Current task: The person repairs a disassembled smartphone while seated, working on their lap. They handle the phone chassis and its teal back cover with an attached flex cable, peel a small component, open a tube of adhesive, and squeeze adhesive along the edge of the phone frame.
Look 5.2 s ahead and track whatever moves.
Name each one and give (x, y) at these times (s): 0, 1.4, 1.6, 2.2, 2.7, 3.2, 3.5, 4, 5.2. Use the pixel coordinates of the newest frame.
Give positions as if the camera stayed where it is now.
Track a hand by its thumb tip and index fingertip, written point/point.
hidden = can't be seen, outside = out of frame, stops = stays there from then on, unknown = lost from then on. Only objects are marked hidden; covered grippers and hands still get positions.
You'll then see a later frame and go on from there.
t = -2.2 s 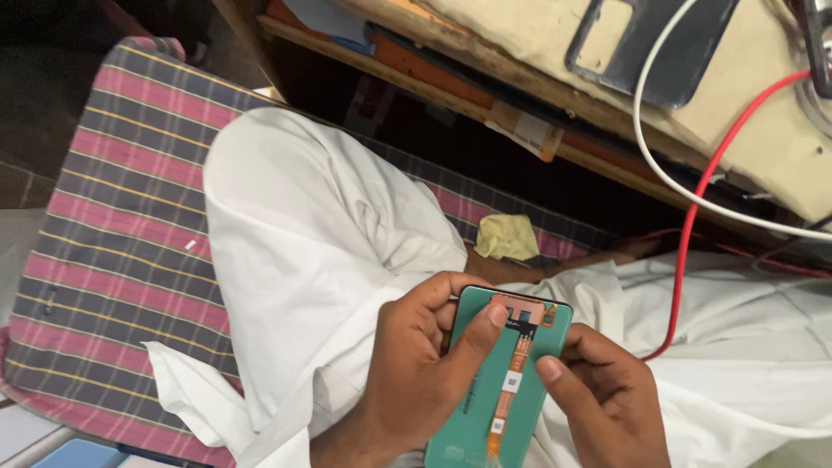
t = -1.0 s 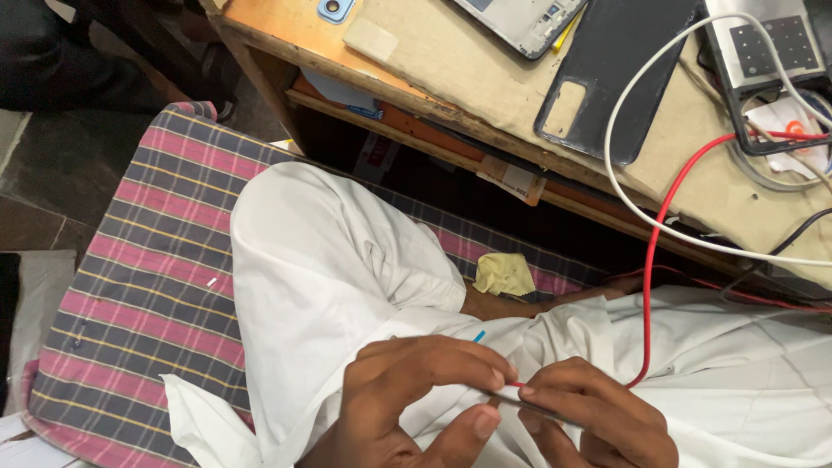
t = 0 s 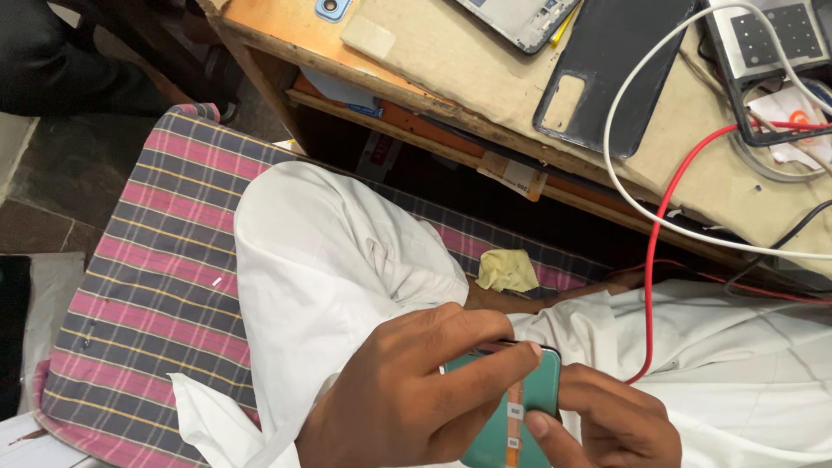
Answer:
teal phone panel with flex cable: (514, 409) (404, 348) hidden (259, 261) (266, 234) (263, 209) stops
grey phone chassis: (520, 16) (520, 16) (520, 16) outside outside outside outside outside outside
left hand: (510, 390)/(523, 357) (401, 296)/(400, 234) (306, 254)/(296, 209) (286, 228)/(273, 213) (302, 226)/(289, 208) (297, 230)/(270, 192) (299, 232)/(276, 194) (373, 202)/(362, 155) (343, 251)/(339, 228)
right hand: (530, 410)/(528, 391) (446, 335)/(442, 318) (340, 295)/(341, 265) (454, 18)/outside outside outside outside outside outside

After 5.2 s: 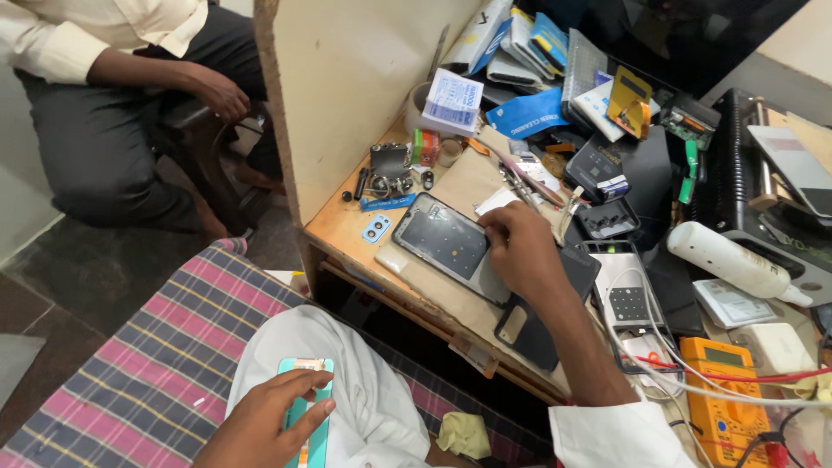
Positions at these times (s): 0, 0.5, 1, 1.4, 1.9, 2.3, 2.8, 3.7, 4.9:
teal phone panel with flex cable: (306, 416) (287, 421) (296, 411) (296, 420) (312, 413) (320, 434) stops
adhesive tube with blue nozzle: (612, 186) (612, 186) (612, 186) (612, 186) (612, 186) (621, 188) (630, 198) (524, 400) (438, 410)
small clear tape roll: (450, 151) (449, 152) (449, 154) (466, 189) stops
left hand: (329, 403)/(328, 378) (282, 399)/(272, 382) (290, 388)/(282, 370) (303, 388)/(297, 368) (306, 401)/(298, 367) (306, 407)/(302, 384) (355, 409)/(354, 380) (494, 431)/(509, 428) (426, 439)/(443, 432)
right hand: (490, 230)/(482, 222) (444, 170)/(445, 154) (453, 157)/(455, 146) (475, 190)/(475, 184) (508, 202)/(508, 187) (621, 202)/(608, 175) (637, 212)/(609, 177) outside/(492, 446) (440, 441)/(444, 439)

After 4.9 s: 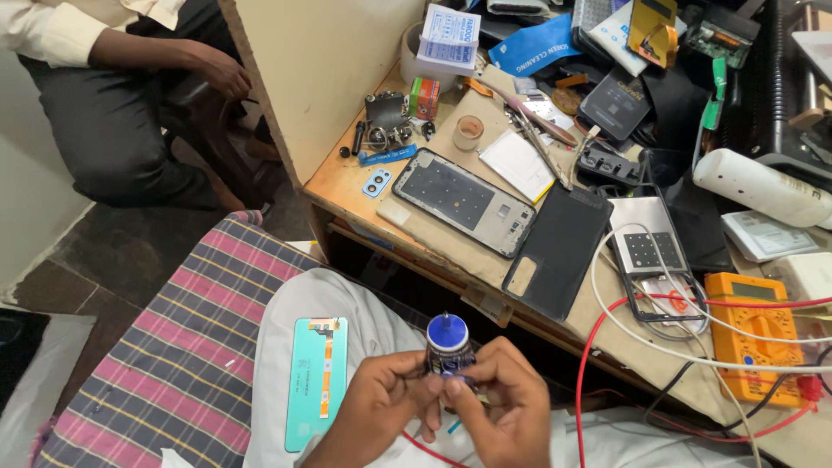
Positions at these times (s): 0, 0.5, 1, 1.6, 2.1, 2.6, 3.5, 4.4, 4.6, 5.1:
adhesive tube with blue nozzle: (449, 354) (453, 360) (470, 362) (500, 352) (510, 393) (512, 418) (469, 348) (449, 343) (474, 368) (472, 372)
metal tweezers: (542, 151) (542, 151) (542, 151) (542, 151) (542, 151) (542, 151) (542, 151) (514, 327) (524, 378) (521, 385)
left hand: (437, 381)/(455, 374) (439, 384)/(458, 392) (442, 368)/(451, 407) (483, 375)/(488, 351) (465, 359)/(467, 345) (461, 389)/(455, 383) (474, 366)/(487, 330) (461, 364)/(450, 294) (484, 391)/(477, 328) (480, 387)/(471, 331)
right hand: (452, 382)/(456, 380) (447, 426)/(454, 388) (469, 385)/(519, 317) (504, 375)/(494, 335) (528, 403)/(534, 361) (516, 438)/(501, 383) (464, 371)/(459, 375) (521, 354)/(512, 320) (508, 387)/(507, 356) (510, 391)/(512, 357)

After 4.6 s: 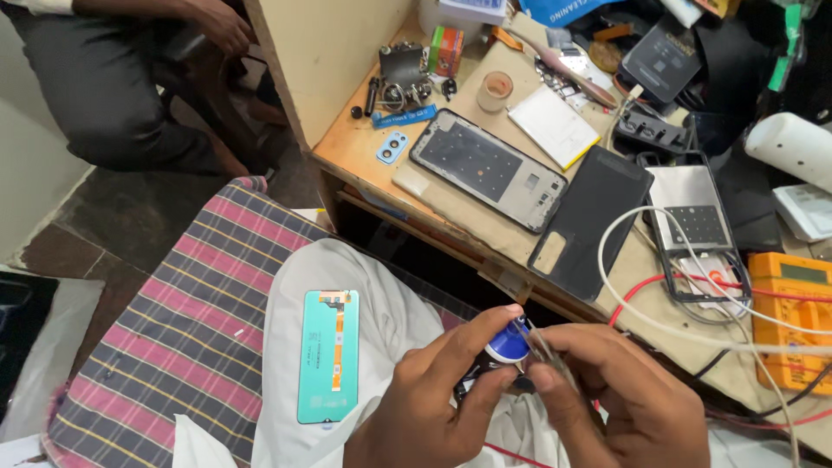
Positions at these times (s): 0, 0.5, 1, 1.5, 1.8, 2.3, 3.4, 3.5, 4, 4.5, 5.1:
adhesive tube with blue nozzle: (502, 351) (500, 356) (505, 370) (489, 385) (498, 400) (500, 415) (482, 426) (473, 413) (473, 435) (480, 430) (482, 433)
metal tweezers: (551, 360) (549, 367) (550, 373) (548, 342) (544, 345) (546, 353) (554, 404) (554, 408) (553, 432) stops
left hand: (511, 374)/(506, 308) (506, 370)/(501, 312) (510, 394)/(507, 326) (486, 385)/(501, 326) (492, 400)/(513, 347) (495, 419)/(521, 364) (479, 444)/(513, 392) (477, 433)/(509, 384) (474, 455)/(507, 409) (497, 464)/(515, 417) (498, 467)/(512, 421)
right hand: (534, 369)/(533, 337) (538, 375)/(541, 338) (536, 379)/(538, 343) (556, 362)/(559, 319) (548, 360)/(549, 320) (561, 359)/(562, 326) (567, 403)/(557, 387) (599, 405)/(586, 390) (562, 453)/(560, 416) (560, 461)/(556, 420) (560, 443)/(564, 422)

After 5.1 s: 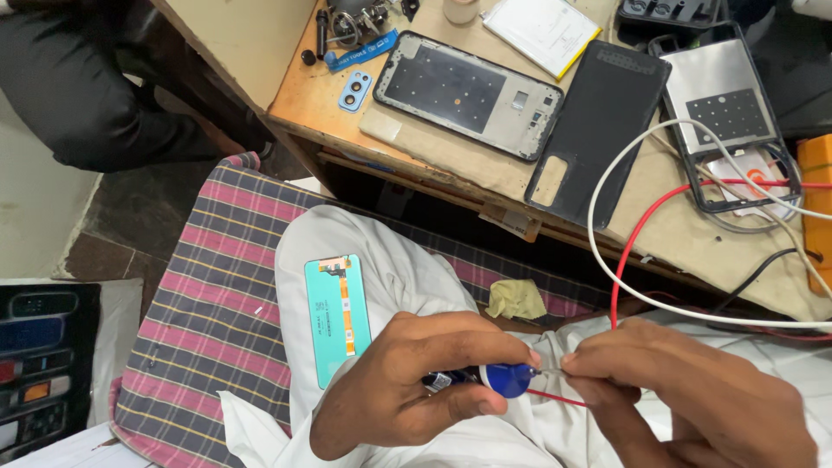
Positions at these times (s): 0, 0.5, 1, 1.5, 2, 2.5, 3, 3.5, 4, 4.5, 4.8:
adhesive tube with blue nozzle: (484, 380) (485, 372) (492, 367) (501, 364) (505, 367) (505, 365) (501, 363) (485, 362) (464, 330) (450, 257) (453, 246)
metal tweezers: (562, 373) (559, 364) (588, 368) (580, 363) (564, 370) (560, 359) (558, 352) (597, 234) (635, 116) outside outside
left hand: (501, 414)/(516, 364) (508, 411)/(522, 351) (511, 400)/(521, 338) (519, 395)/(527, 337) (527, 396)/(534, 339) (522, 395)/(533, 342) (530, 391)/(536, 338) (515, 389)/(527, 338) (489, 347)/(500, 306) (458, 265)/(440, 203) (464, 270)/(441, 189)
right hand: (577, 377)/(577, 356) (572, 377)/(562, 355) (571, 376)/(571, 345) (571, 371)/(569, 353) (576, 377)/(574, 358) (569, 366)/(560, 349) (565, 360)/(555, 340) (587, 354)/(585, 342) (586, 129)/(585, 114) (552, 173)/(539, 150) (492, 313)/(499, 261)

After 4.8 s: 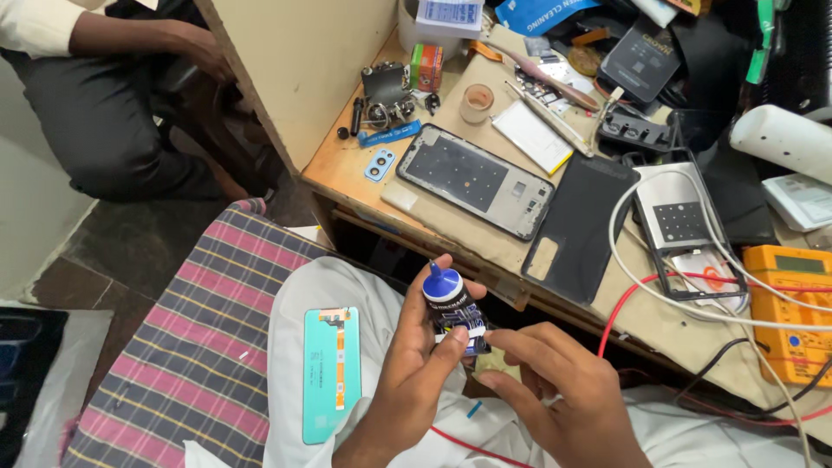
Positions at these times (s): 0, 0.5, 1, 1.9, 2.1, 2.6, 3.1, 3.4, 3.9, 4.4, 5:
adhesive tube with blue nozzle: (454, 312) (459, 336) (469, 383) (496, 330) (497, 335) (491, 318) (505, 321) (527, 334) (531, 339) (567, 324) (579, 298)
left hand: (462, 336)/(446, 261) (477, 342)/(477, 303) (471, 361)/(482, 343) (475, 355)/(478, 388) (480, 348)/(472, 388) (475, 335)/(493, 360) (497, 354)/(487, 379) (517, 366)/(518, 362) (521, 368)/(520, 362) (538, 354)/(507, 326) (676, 361)/(655, 304)
right hand: (484, 379)/(493, 330) (492, 374)/(493, 348) (502, 363)/(521, 350) (508, 362)/(530, 348) (500, 368)/(515, 354) (504, 361)/(511, 341) (514, 358)/(536, 321) (539, 361)/(511, 326) (539, 367)/(512, 331) (566, 350)/(541, 320) (616, 315)/(588, 285)

